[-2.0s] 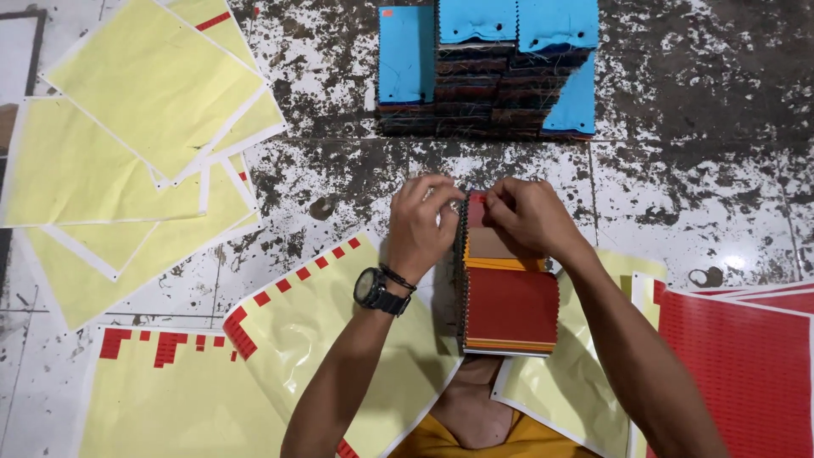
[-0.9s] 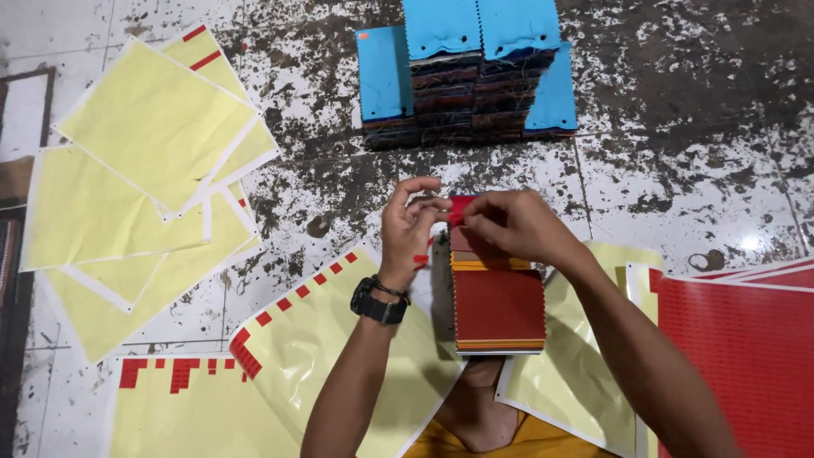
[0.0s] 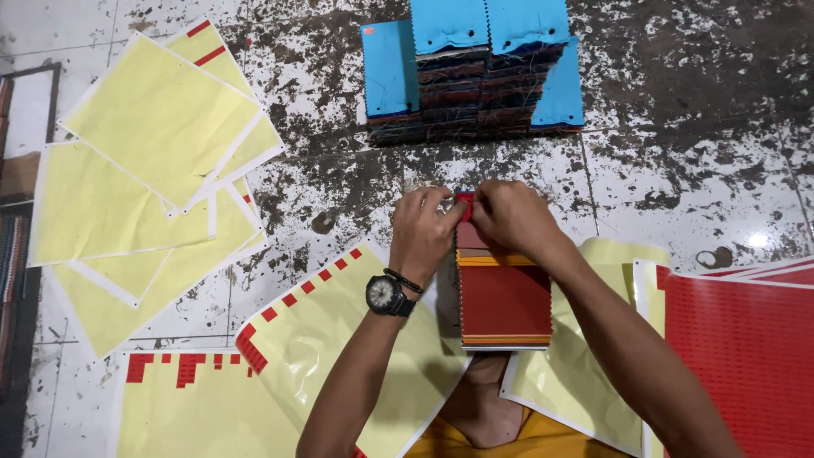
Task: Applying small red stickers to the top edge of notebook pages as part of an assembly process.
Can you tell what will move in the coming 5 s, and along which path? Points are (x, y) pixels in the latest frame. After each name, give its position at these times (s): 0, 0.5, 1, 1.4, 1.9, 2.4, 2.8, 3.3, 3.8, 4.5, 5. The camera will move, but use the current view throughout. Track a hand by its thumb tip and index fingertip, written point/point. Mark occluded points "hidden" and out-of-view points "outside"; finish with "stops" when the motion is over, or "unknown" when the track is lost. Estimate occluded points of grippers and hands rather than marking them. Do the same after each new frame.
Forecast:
small red sticker: hidden hidden (459, 226) (476, 215) (468, 202) (467, 201) hidden hidden hidden hidden hidden
small red sticker: (442, 253) (445, 247) (448, 241) (441, 232) hidden hidden hidden (458, 231) (478, 208) (466, 201) hidden
left hand: (450, 209)/(463, 208) (438, 211)/(459, 198) (462, 178)/(475, 171) (433, 177)/(437, 170) (441, 209)/(453, 203) (443, 207)/(464, 204) (433, 197)/(445, 180) (455, 171)/(472, 167) (452, 200)/(463, 210) (436, 204)/(443, 204) (446, 205)/(465, 203)
right hand: (476, 212)/(478, 207) (479, 210)/(487, 204) (468, 235)/(461, 228) (483, 220)/(481, 217) (481, 205)/(478, 206) (492, 206)/(489, 193) (493, 248)/(493, 240) (472, 234)/(467, 230) (494, 212)/(491, 215) (479, 206)/(479, 206) (477, 210)/(482, 203)

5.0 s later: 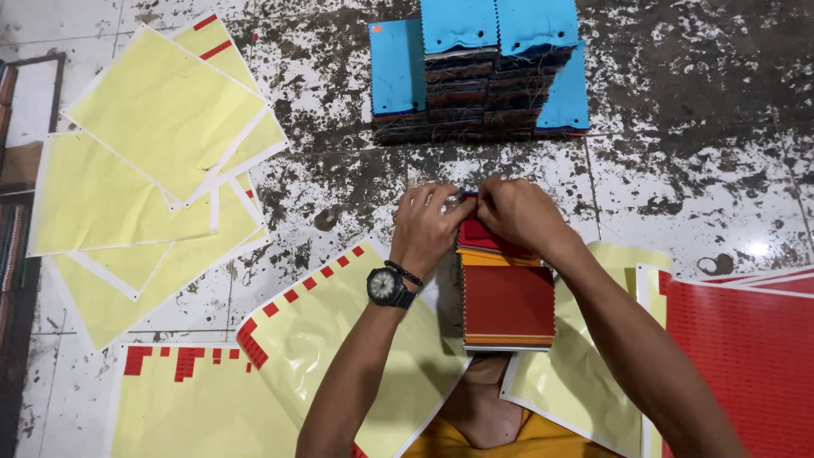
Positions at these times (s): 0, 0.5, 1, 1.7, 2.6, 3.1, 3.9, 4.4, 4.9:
small red sticker: hidden hidden hidden (443, 251) (471, 203) (473, 202) hidden hidden hidden
left hand: (450, 205)/(469, 203) (441, 203)/(458, 186) (455, 189)/(482, 204) (434, 174)/(480, 198) (450, 213)/(460, 208) (447, 208)/(466, 204) (454, 198)/(470, 215) (469, 207)/(464, 216) (479, 219)/(475, 211)
right hand: (481, 210)/(486, 203) (498, 199)/(506, 204) (497, 263)/(497, 245) (453, 259)/(448, 257) (483, 207)/(483, 209) (496, 205)/(488, 178) (497, 266)/(501, 241) (494, 224)/(489, 198) (515, 324)/(507, 297)

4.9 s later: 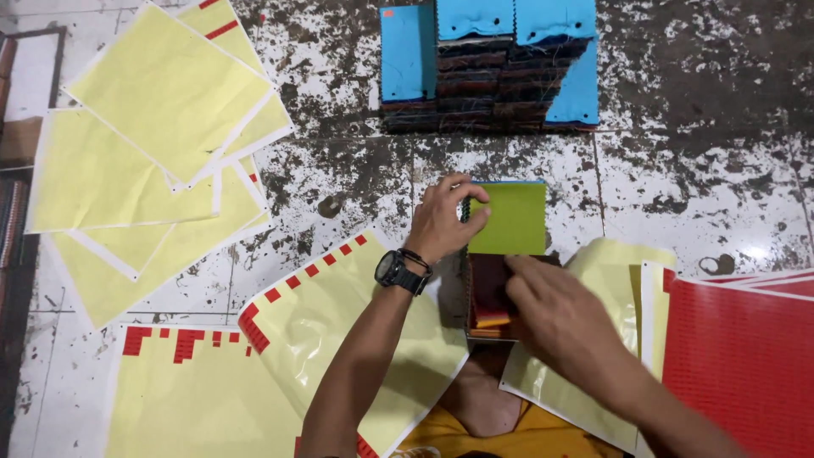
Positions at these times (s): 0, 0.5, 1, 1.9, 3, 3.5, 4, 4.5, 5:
left hand: (487, 211)/(483, 202) (482, 208)/(485, 200) (687, 344)/(710, 344) (662, 302)/(656, 296) (641, 292)/(624, 262) (670, 302)/(648, 249) (639, 295)/(620, 252) (714, 333)/(682, 259) (557, 238)/(552, 221)
right hand: (519, 316)/(513, 289) (480, 354)/(477, 299) (684, 307)/(686, 286) (664, 308)/(672, 293) (647, 293)/(662, 290) (657, 304)/(660, 296) (652, 290)/(655, 288) (707, 313)/(711, 302) (580, 229)/(577, 211)

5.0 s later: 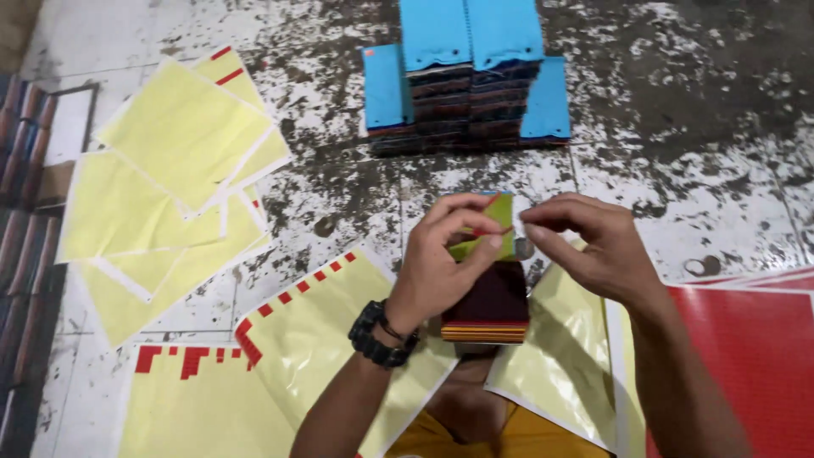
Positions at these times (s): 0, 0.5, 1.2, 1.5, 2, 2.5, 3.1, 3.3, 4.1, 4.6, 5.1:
small red sticker: (506, 230) (458, 232) (453, 205) (454, 203) hidden hidden hidden hidden hidden hidden hidden
small red sticker: hidden hidden hidden hidden hidden hidden hidden hidden hidden (437, 199) (448, 215)
left hand: (501, 239)/(498, 225) (449, 232)/(450, 229) (426, 219)/(429, 213) (428, 216)/(440, 207) (437, 214)/(451, 207) (427, 213)/(441, 188) (425, 214)/(439, 188) (422, 217)/(438, 204) (431, 212)/(448, 206) (420, 197)/(423, 174) (430, 208)/(441, 185)
right hand: (528, 232)/(524, 215) (470, 234)/(469, 233) (462, 212)/(462, 215) (462, 210)/(465, 214) (467, 206)/(465, 190) (455, 231)/(456, 220) (461, 209)/(466, 210) (462, 207)/(468, 211) (465, 209)/(466, 194) (469, 240)/(462, 225) (460, 219)/(460, 219)

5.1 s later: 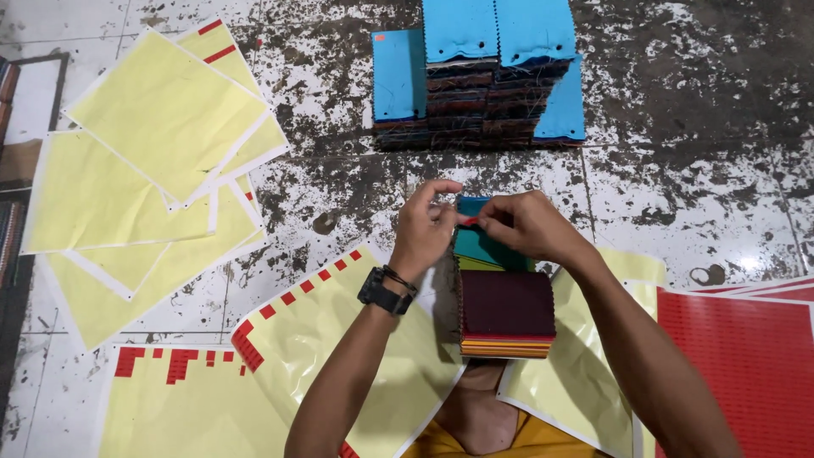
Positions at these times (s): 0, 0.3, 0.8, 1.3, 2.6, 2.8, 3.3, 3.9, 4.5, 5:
left hand: (450, 214)/(462, 190) (440, 215)/(455, 206) (446, 219)/(466, 212) (436, 219)/(461, 201) (437, 216)/(458, 212) (448, 217)/(468, 212) (441, 220)/(460, 208) (467, 217)/(468, 222) (460, 213)/(469, 220) (473, 242)/(477, 236)
right hand: (480, 226)/(479, 226) (482, 214)/(480, 214) (482, 220)/(478, 214) (489, 213)/(496, 213) (480, 215)/(485, 218) (479, 217)/(483, 215) (487, 205)/(497, 209) (486, 262)/(491, 248) (498, 264)/(498, 259) (508, 265)/(500, 244)

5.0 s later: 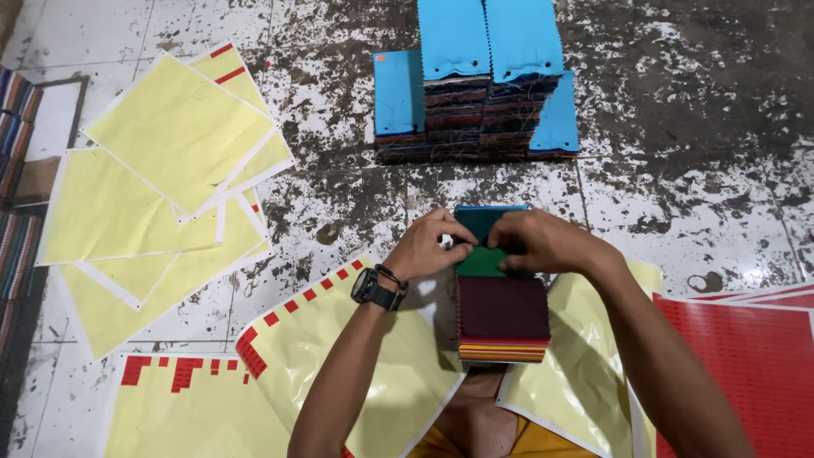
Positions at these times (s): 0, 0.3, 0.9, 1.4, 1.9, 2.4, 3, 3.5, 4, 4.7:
yellow backing sheet with red stickers: (351, 363) (351, 363) (351, 363) (371, 390) (346, 380) (364, 366) (365, 371) (356, 370) stops
left hand: (469, 248)/(473, 242) (470, 253)/(473, 243) (370, 286)/(374, 272) (275, 414)/(246, 386) (289, 380)/(236, 377) (322, 398)/(275, 382) (307, 400)/(265, 379) (280, 364)/(271, 355) (259, 380)/(256, 374) (261, 370)/(233, 363)
right hand: (502, 269)/(495, 250) (496, 262)/(495, 253) (469, 261)/(468, 236) (306, 404)/(305, 359) (299, 381)/(294, 341) (312, 388)/(302, 363) (294, 363)/(301, 343) (291, 361)/(289, 356) (282, 360)/(290, 346) (272, 352)/(284, 342)

